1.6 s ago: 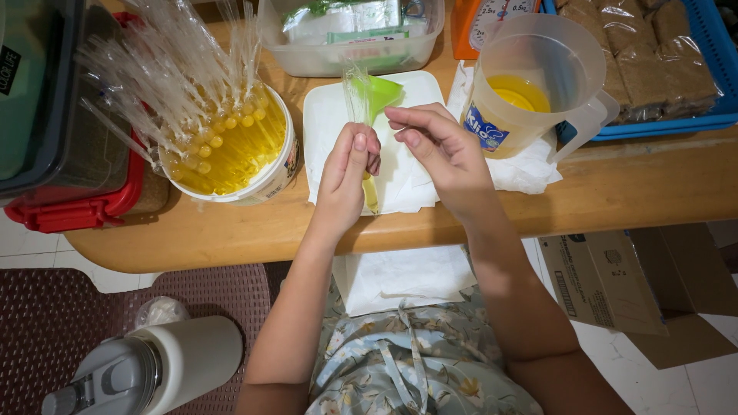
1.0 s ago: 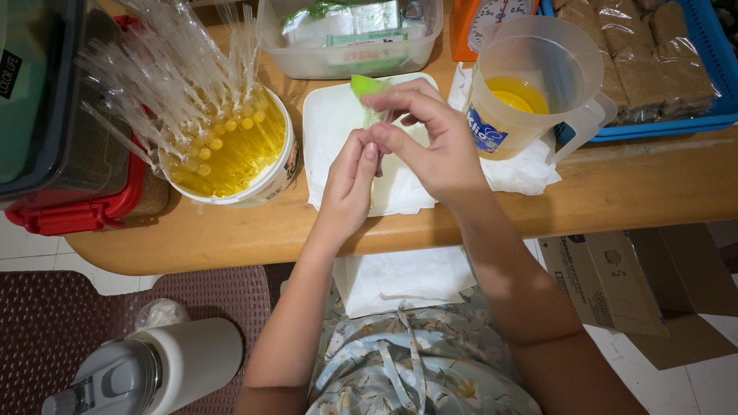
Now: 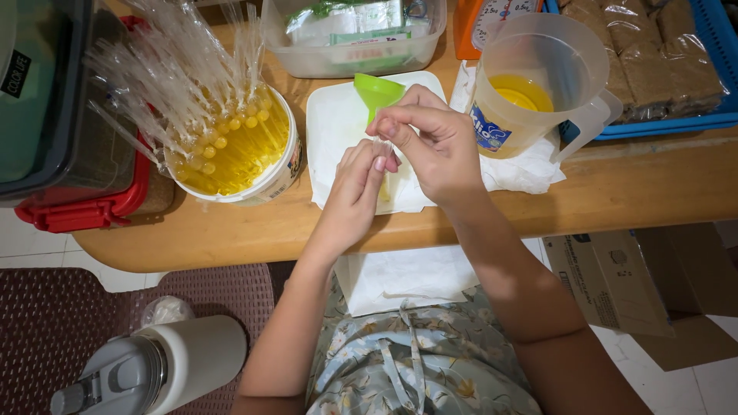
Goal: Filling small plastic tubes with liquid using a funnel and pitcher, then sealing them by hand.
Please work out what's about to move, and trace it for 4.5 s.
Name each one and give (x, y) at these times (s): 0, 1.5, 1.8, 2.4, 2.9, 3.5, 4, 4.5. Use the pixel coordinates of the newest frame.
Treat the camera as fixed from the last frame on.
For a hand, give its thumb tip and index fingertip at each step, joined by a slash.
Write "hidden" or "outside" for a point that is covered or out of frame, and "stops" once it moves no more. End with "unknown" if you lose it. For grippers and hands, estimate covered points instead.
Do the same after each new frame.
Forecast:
clear plastic tube with yellow liquid: (382, 158) (358, 156) (359, 156) (365, 156) (371, 151) (376, 154) (382, 159) (384, 158)
left hand: (379, 157)/(394, 172) (354, 134)/(366, 156) (352, 133)/(368, 151) (357, 134)/(374, 154) (372, 151)/(388, 157) (372, 128)/(382, 128) (380, 135)/(396, 132) (380, 153)/(393, 169)
right hand: (385, 121)/(371, 128) (399, 113)/(406, 49) (401, 129)/(397, 87) (388, 134)/(381, 99) (377, 108)/(369, 110) (369, 124)/(352, 91) (374, 111)/(361, 125) (392, 95)/(376, 111)

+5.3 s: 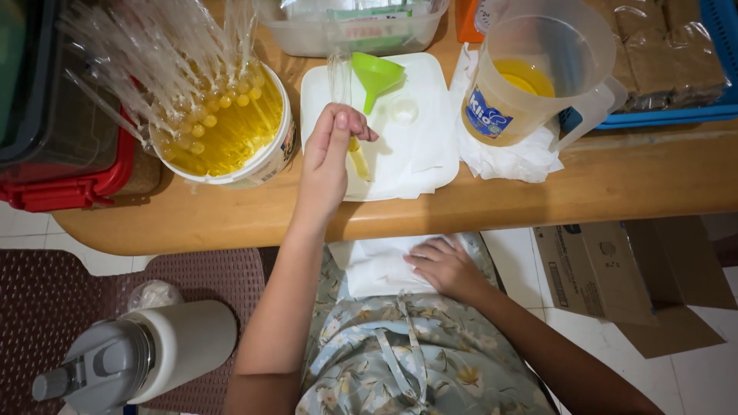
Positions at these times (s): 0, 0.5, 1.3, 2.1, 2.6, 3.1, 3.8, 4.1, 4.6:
clear plastic tube with yellow liquid: (351, 138) (352, 137) (356, 138) (373, 136) (360, 141) (379, 139) (374, 139) (372, 139) (359, 137)
left hand: (337, 115)/(356, 132) (339, 115)/(359, 133) (344, 116)/(366, 132) (369, 128)/(389, 142) (365, 119)/(379, 125) (379, 129)/(394, 149) (372, 114)/(385, 128) (369, 127)/(384, 145) (354, 114)/(360, 134)
right hand: (413, 270)/(407, 263) (423, 263)/(418, 260) (420, 269)/(407, 248) (421, 165)/(434, 119) (359, 108)/(353, 109) (379, 89)/(374, 85) (364, 93)/(355, 95) (374, 82)/(367, 85) (381, 86)/(383, 20)

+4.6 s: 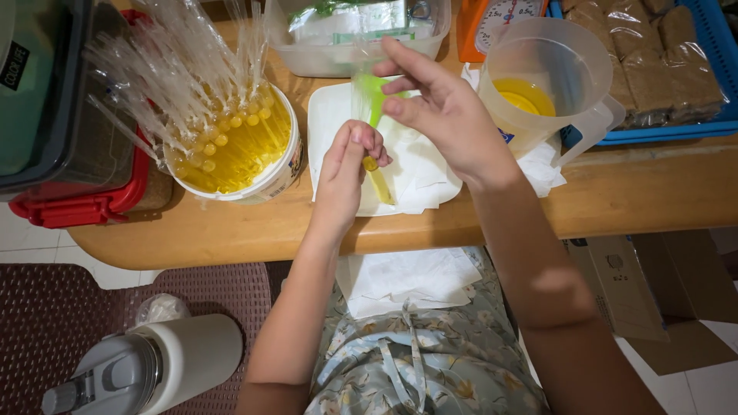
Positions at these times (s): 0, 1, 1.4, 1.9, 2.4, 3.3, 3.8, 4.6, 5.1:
clear plastic tube with yellow liquid: (366, 153) (370, 157) (372, 157) (377, 151) (384, 155) (381, 149) (376, 158) (382, 160) (376, 153)
left hand: (361, 131)/(367, 150) (366, 136)/(378, 155) (370, 142)/(387, 157) (373, 129)/(386, 132) (381, 136)/(393, 153) (381, 128)/(393, 150) (373, 141)/(384, 165) (387, 145)/(401, 151) (375, 122)/(392, 133)
right hand: (387, 105)/(388, 44) (379, 107)/(372, 89) (378, 96)/(382, 99) (365, 117)/(366, 117) (380, 104)/(384, 114) (375, 103)/(377, 110) (384, 86)/(380, 80) (380, 105)/(387, 110) (371, 121)/(359, 95)

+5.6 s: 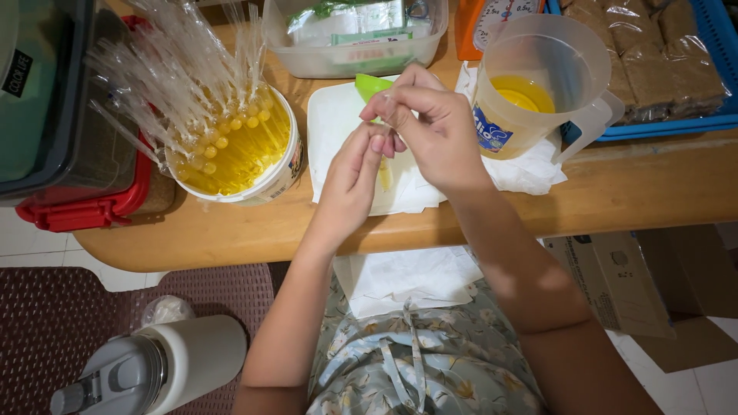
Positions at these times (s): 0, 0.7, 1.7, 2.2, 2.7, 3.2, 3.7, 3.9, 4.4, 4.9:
clear plastic tube with yellow liquid: (383, 157) (378, 159) (375, 157) (376, 153) (382, 157) (388, 159) (348, 150) (350, 152) (350, 161) (363, 164)
left hand: (377, 138)/(388, 158) (371, 140)/(384, 164) (369, 147)/(393, 162) (370, 119)/(383, 140) (378, 135)/(388, 161) (380, 143)/(391, 166) (315, 117)/(320, 128) (302, 114)/(315, 124) (316, 126)/(330, 141) (332, 130)/(346, 145)
right hand: (382, 101)/(365, 116) (369, 98)/(352, 63) (371, 89)/(353, 94) (363, 101)/(351, 102) (379, 83)/(368, 92) (390, 61)/(373, 74) (377, 179)/(391, 100) (369, 197)/(381, 151) (398, 184)/(367, 225) (407, 183)/(390, 223)

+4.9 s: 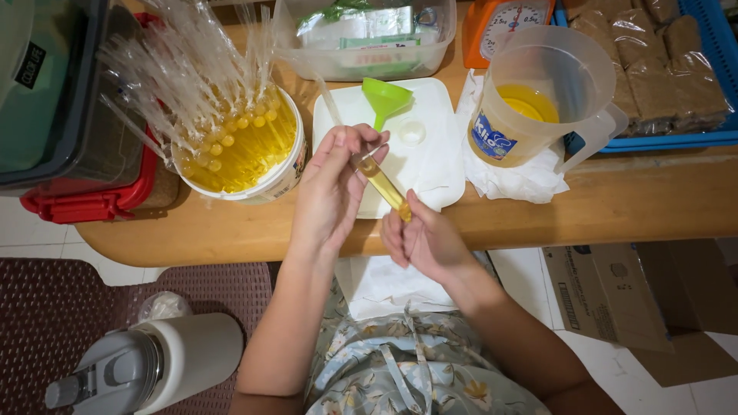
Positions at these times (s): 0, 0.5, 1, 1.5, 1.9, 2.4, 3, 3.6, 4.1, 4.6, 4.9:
clear plastic tube with yellow liquid: (369, 168) (366, 176) (365, 182) (365, 195) (433, 196) (374, 169) (372, 161) (371, 168) (383, 166) (386, 170) (389, 171)
left hand: (340, 134)/(354, 149) (340, 140)/(353, 151) (377, 163)/(386, 180) (379, 189)/(385, 193) (465, 219)/(472, 214) (376, 131)/(381, 126) (361, 139)/(370, 129) (368, 159)/(375, 158) (386, 174)/(387, 158) (401, 188)/(401, 160) (380, 185)/(397, 155)
right hand: (412, 188)/(393, 227) (398, 200)/(378, 232) (408, 181)/(373, 155) (434, 166)/(421, 170) (474, 142)/(446, 152) (381, 158)/(370, 168) (384, 129)/(368, 137) (388, 136)/(393, 145) (392, 147)/(391, 151) (405, 152)/(408, 154) (406, 153)/(399, 151)

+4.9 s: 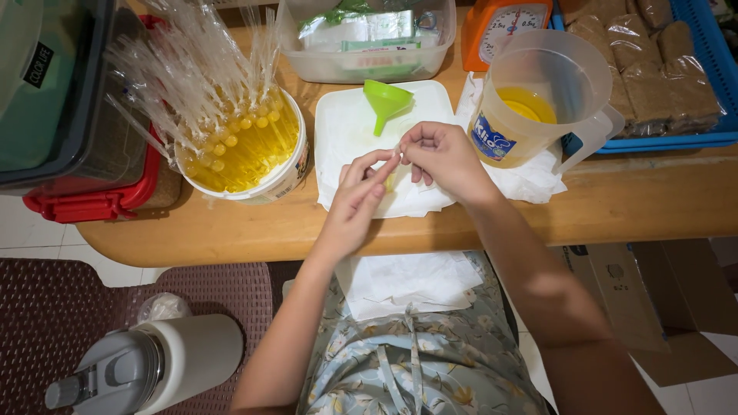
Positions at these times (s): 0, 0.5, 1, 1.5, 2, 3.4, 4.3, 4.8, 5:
clear plastic tube with yellow liquid: (391, 171) (385, 167) (385, 165) (383, 167) (383, 168) (390, 187) (149, 161) (169, 157) (169, 155)
left hand: (382, 184)/(399, 155) (386, 157)/(374, 144) (383, 150)/(376, 144) (381, 149)/(382, 136) (371, 147)/(381, 145) (375, 110)/(395, 103) (150, 159)/(130, 142) (184, 159)/(163, 145) (177, 154)/(159, 145)
right hand: (408, 153)/(400, 151) (397, 154)/(392, 153) (399, 154)/(388, 148) (384, 161)/(382, 158) (384, 158)/(386, 159) (382, 169)/(393, 173) (218, 157)/(195, 150) (213, 155)/(205, 154) (211, 158)/(211, 157)

